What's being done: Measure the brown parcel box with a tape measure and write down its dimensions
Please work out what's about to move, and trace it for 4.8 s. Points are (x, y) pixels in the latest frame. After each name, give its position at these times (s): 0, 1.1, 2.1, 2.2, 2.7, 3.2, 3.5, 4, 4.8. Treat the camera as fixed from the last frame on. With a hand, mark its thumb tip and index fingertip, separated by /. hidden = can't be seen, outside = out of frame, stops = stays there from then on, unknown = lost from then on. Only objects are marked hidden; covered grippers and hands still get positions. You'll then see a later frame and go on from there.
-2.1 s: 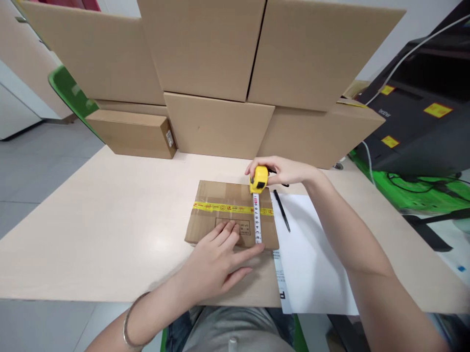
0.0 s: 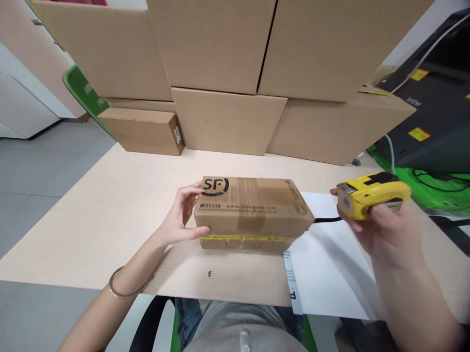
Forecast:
brown parcel box with yellow tape: (250, 210) (251, 223) (252, 232) (251, 232) (240, 219) stops
yellow tape measure: (371, 196) (321, 213) (209, 207) (205, 204) (245, 227) (248, 214) stops
black pen: (326, 220) (326, 220) (326, 220) (326, 220) (326, 220) (326, 220) (292, 200) (325, 205) (322, 206)
left hand: (210, 229)/(201, 191) (207, 249)/(207, 210) (208, 252)/(184, 191) (208, 249)/(193, 192) (207, 194)/(209, 187) (210, 191)/(210, 188) stops
right hand: (355, 199)/(352, 188) (325, 225)/(306, 207) (216, 213)/(195, 200) (212, 210)/(191, 198) (243, 235)/(237, 213) (289, 195)/(300, 205) (290, 211)/(302, 218) (284, 208)/(294, 212) (282, 213)/(294, 215)

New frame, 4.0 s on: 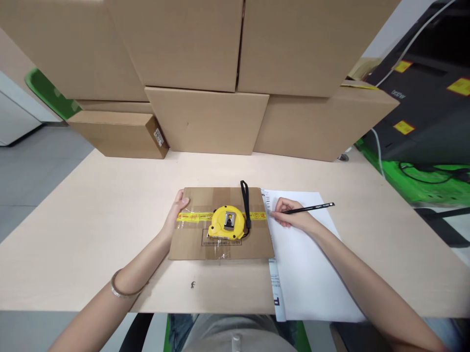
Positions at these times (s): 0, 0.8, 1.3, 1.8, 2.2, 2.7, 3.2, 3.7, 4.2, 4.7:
black pen: (307, 208) (304, 208) (303, 209) (302, 210) (301, 209) (302, 208) (302, 208) (302, 208) (279, 197) (275, 199)
left hand: (189, 197)/(191, 193) (190, 197)/(192, 194) (189, 197)/(193, 194) (189, 197)/(193, 195) (189, 197)/(193, 195) (189, 197)/(193, 194) (189, 196)/(192, 196) (189, 196)/(193, 196) (190, 196)/(194, 194) (185, 194)/(189, 180)
right hand: (269, 211)/(280, 213) (269, 216)/(281, 217) (268, 217)/(279, 219) (268, 216)/(279, 218) (267, 217)/(280, 218) (269, 218)/(281, 218) (271, 219)/(282, 218) (271, 218)/(283, 217) (273, 208)/(291, 220) (250, 215)/(247, 196)

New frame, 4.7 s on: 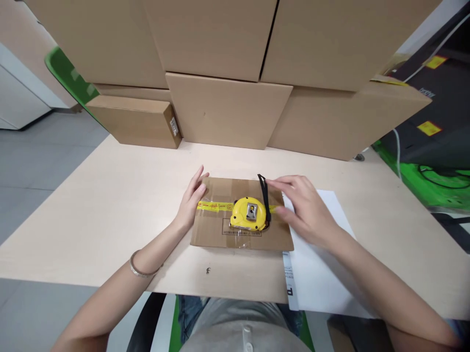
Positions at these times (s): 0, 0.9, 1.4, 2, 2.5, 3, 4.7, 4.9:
brown parcel box with yellow tape: (242, 213) (243, 225) (244, 214) (247, 215) (246, 219) (245, 212) stops
yellow tape measure: (248, 214) (219, 197) (315, 201) (258, 197) (271, 208) (281, 231) (302, 205) (306, 199)
left hand: (204, 183)/(206, 170) (199, 185)/(216, 188) (205, 194)/(218, 186) (205, 192)/(218, 186) (206, 208)/(218, 190) (263, 272)/(266, 246) (210, 215)/(212, 193) (210, 189)/(219, 186)
right hand: (274, 205)/(267, 187) (216, 208)/(212, 187) (306, 212)/(307, 202) (255, 210)/(253, 200) (269, 221)/(258, 204) (288, 234)/(271, 232) (297, 218)/(293, 207) (300, 203)/(300, 202)

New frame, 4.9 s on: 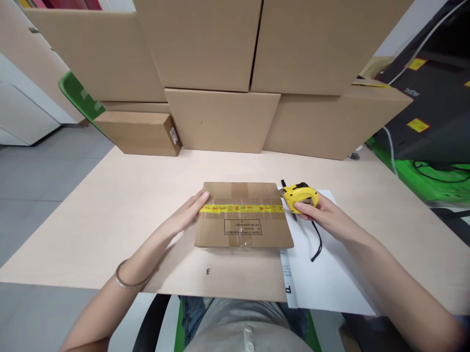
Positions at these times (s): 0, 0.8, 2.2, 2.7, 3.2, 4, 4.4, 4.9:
brown parcel box with yellow tape: (242, 214) (245, 218) (245, 213) (227, 231) (230, 217) (235, 214) stops
yellow tape measure: (300, 198) (220, 186) (253, 190) (224, 188) (237, 218) (244, 215) stops
black pen: (283, 184) (283, 184) (283, 184) (283, 184) (283, 184) (315, 196) (308, 207) (307, 204)
left hand: (207, 192)/(216, 189) (205, 240)/(184, 183) (206, 236)/(191, 186) (191, 197)/(200, 182) (197, 192)/(200, 191) (202, 190)/(206, 190) stops
right hand: (292, 202)/(293, 201) (217, 204)/(217, 183) (252, 205)/(260, 195) (215, 203)/(208, 172) (245, 203)/(246, 196) (281, 208)/(291, 211) (274, 215)/(287, 217) (276, 216)/(286, 218)

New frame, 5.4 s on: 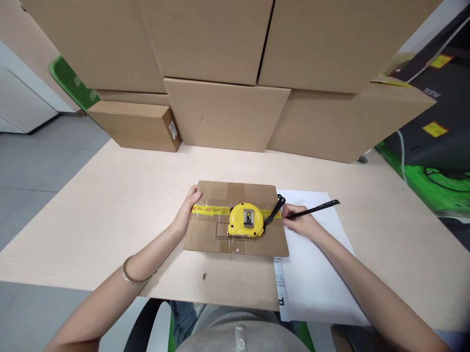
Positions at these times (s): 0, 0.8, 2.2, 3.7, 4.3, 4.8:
yellow tape measure: (246, 220) (246, 220) (206, 200) (216, 201) (269, 226) (257, 169)
black pen: (313, 209) (290, 196) (284, 196) stops
left hand: (200, 190)/(206, 190) (201, 190)/(205, 190) (190, 191)/(208, 188) (193, 202)/(206, 184) (245, 272)/(258, 252) (245, 271)/(268, 252)
right hand: (275, 217)/(290, 221) (287, 207)/(303, 220) (201, 215)/(196, 193) (222, 211)/(208, 202) (280, 225)/(259, 233) (266, 174)/(255, 176)

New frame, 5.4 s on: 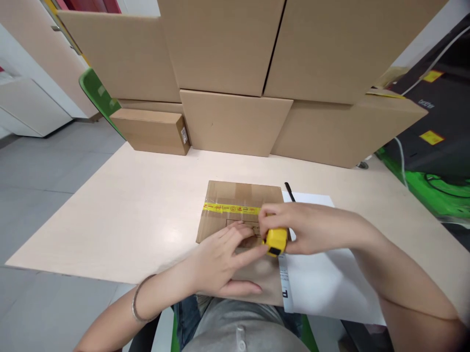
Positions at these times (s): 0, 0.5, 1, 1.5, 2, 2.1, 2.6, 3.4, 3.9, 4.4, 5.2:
brown parcel box with yellow tape: (242, 211) (242, 213) (246, 215) (246, 230) (246, 220) (247, 219) (247, 220) (247, 222) (241, 210) (240, 209) (240, 206)
yellow tape measure: (276, 241) (298, 205) (347, 189) (209, 196) (288, 205) (317, 208) (334, 211) (226, 182) (244, 216) (245, 211) (245, 211)
black pen: (290, 193) (290, 193) (290, 193) (290, 193) (290, 193) (290, 193) (290, 193) (290, 193) (290, 193) (290, 193) (321, 209)
left hand: (259, 293)/(269, 250) (207, 188)/(216, 189) (211, 236)/(196, 180) (212, 248)/(187, 192) (211, 249)/(199, 200) (210, 250)/(199, 200) (210, 248)/(198, 200) (211, 230)/(194, 182) (216, 189)/(220, 185) unknown
right hand: (287, 238)/(268, 241) (295, 213)/(295, 208) (337, 196)/(333, 196) (207, 207)/(205, 193) (282, 219)/(271, 200) (310, 220)/(298, 203) (327, 223)/(317, 205) (222, 199)/(214, 175) (238, 224)/(237, 208) (291, 194)/(296, 202) (281, 221)/(291, 219)

